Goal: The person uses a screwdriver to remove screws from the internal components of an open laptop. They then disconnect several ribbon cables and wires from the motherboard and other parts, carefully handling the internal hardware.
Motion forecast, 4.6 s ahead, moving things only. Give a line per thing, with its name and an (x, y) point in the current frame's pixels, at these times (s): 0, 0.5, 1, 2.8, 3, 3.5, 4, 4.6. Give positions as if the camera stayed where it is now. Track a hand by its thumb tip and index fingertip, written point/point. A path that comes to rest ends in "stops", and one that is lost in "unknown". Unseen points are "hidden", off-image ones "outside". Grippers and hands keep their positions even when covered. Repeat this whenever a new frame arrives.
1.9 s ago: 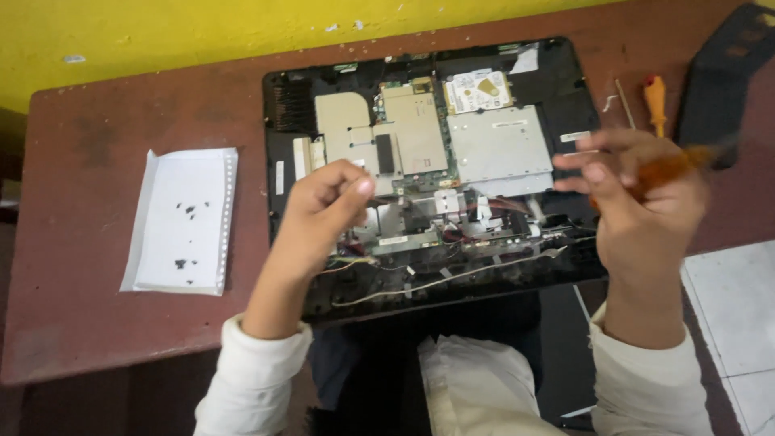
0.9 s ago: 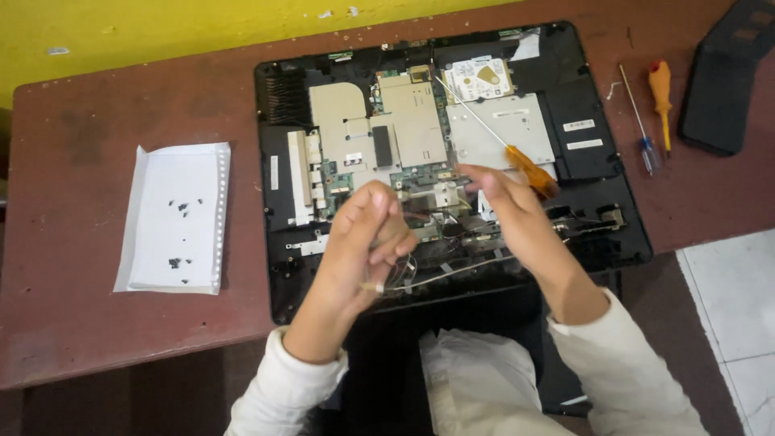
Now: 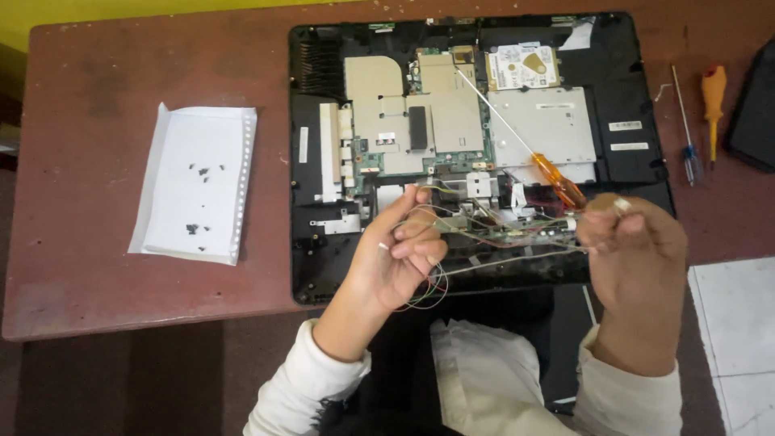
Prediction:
bundle of thin multicoloured wires: (478, 236) (480, 255) (462, 254) (617, 175) (597, 161) (555, 179) (539, 196) (546, 188)
narrow green circuit board with white label: (451, 224) (451, 224) hidden (440, 219) (437, 209) (437, 211) (439, 208) hidden
left hand: (412, 189)/(418, 201) (407, 199)/(415, 209) (421, 209)/(435, 212) (424, 227)/(421, 220) (404, 220)/(411, 223) (402, 213)/(407, 229) (455, 238)/(446, 234) (470, 245)/(467, 236)
right hand: (631, 230)/(603, 216) (589, 300)/(580, 295) (489, 275)/(494, 271) (556, 181)/(549, 183) (485, 208)/(483, 203) (471, 215)/(476, 229) (468, 231)/(475, 239) (481, 252)/(476, 253)

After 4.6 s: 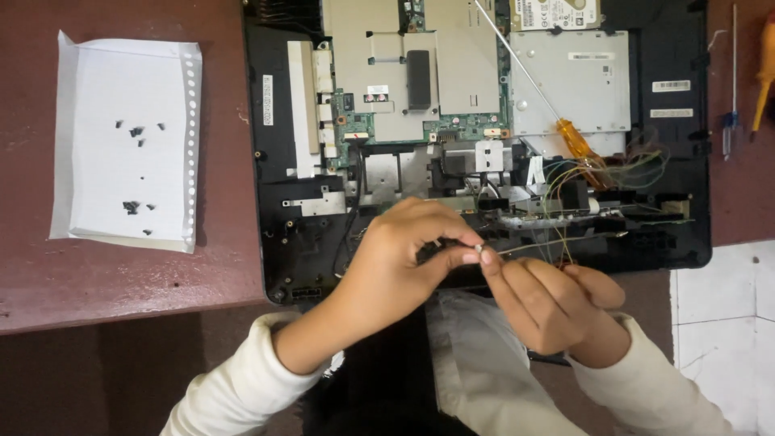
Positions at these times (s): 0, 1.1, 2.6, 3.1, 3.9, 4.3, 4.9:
bundle of thin multicoloured wires: (581, 188) (586, 180) (564, 165) (561, 162) (535, 165) (528, 164) (520, 162)
left hand: (480, 254)/(478, 245) (419, 205)/(424, 198) (411, 200)/(407, 211) (393, 195)/(401, 219) (399, 197)/(405, 210) (402, 184)/(405, 207) (397, 187)/(403, 201)
right hand: (491, 258)/(485, 258) (466, 238)/(487, 251) (464, 223)/(451, 222) (453, 213)/(457, 216) (460, 243)/(451, 230) (444, 242)/(446, 226) (444, 255)/(439, 231)

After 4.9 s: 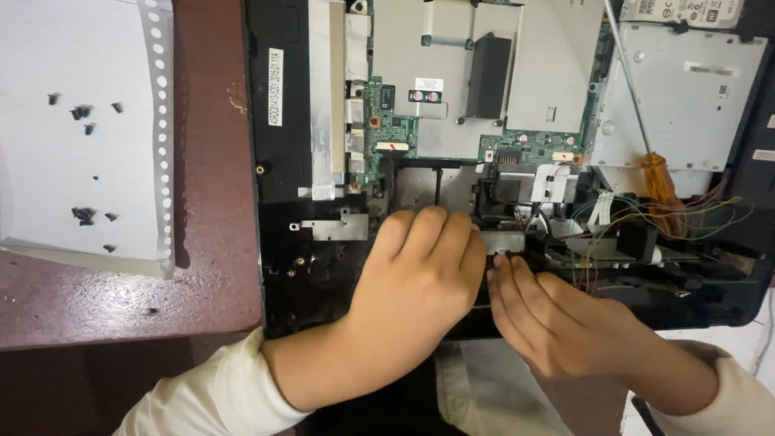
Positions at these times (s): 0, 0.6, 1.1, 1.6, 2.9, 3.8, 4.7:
bundle of thin multicoloured wires: (624, 224) (620, 225) (643, 228) (657, 230) (621, 253) (639, 240) (639, 240)
narrow green circuit board with white label: (494, 241) (495, 245) (492, 246) (492, 246) (434, 219) (452, 216) (497, 239)
left hand: (458, 234)/(462, 252) (461, 236)/(463, 253) (459, 241)/(459, 261) (457, 240)/(460, 268) (415, 384)/(418, 377) (421, 330)/(433, 314) (468, 297)/(479, 298)
right hand: (501, 319)/(493, 281) (503, 324)/(495, 278) (507, 273)/(510, 269) (498, 267)/(515, 244) (433, 309)/(435, 282) outside (717, 304)/(699, 282)

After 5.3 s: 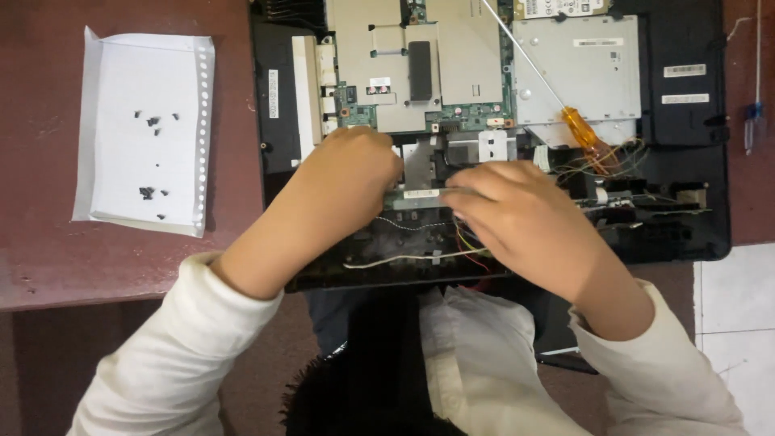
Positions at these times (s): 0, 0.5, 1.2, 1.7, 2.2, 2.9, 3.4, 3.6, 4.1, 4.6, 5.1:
left hand: (354, 176)/(368, 191) (366, 171)/(374, 190) (362, 174)/(379, 195) (367, 178)/(380, 195) (368, 171)/(372, 193) (364, 178)/(375, 197) (381, 174)/(377, 193) (373, 173)/(383, 188) (372, 173)/(372, 190) (385, 172)/(371, 192) (389, 176)/(381, 193)
right hand: (465, 217)/(447, 206) (456, 208)/(436, 202) (446, 206)/(439, 203) (446, 204)/(438, 202) stops

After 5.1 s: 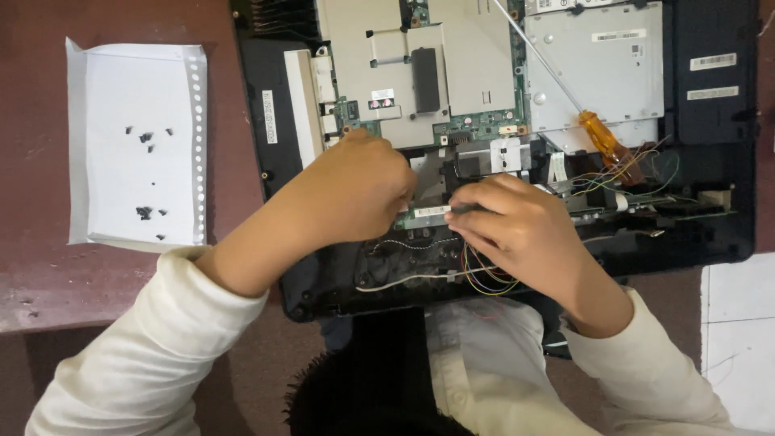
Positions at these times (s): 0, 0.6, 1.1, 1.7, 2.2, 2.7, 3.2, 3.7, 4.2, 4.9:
left hand: (393, 194)/(385, 213) (408, 208)/(413, 224) (384, 194)/(411, 205) (374, 193)/(406, 208) (391, 193)/(410, 191) (392, 195)/(411, 200) (379, 184)/(418, 192) (378, 210)/(395, 206) (376, 215)/(391, 218) (371, 219)/(394, 222)

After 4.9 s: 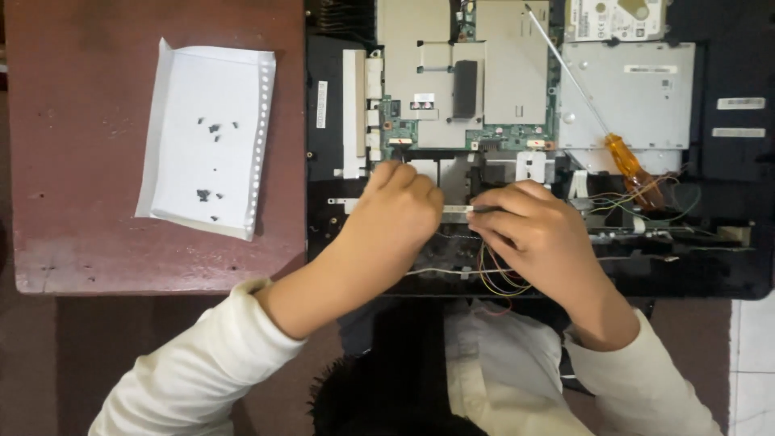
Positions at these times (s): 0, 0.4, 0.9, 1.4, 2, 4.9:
long screwdriver with translucent orange handle: (609, 136) (609, 136) (613, 130) (649, 129) outside (749, 184)
narrow green circuit board with white label: (460, 213) (462, 216) (504, 225) (504, 225) hidden (539, 255)
left hand: (398, 212)/(419, 217) (422, 211)/(424, 216) (467, 373)/(484, 313) (610, 395)/(619, 400) (538, 259)/(565, 231) (553, 267)/(513, 222)
right hand: (474, 225)/(473, 226) (473, 224)/(477, 228) (620, 185)/(631, 160) (676, 156)/(679, 138) outside (583, 423)/(575, 415)

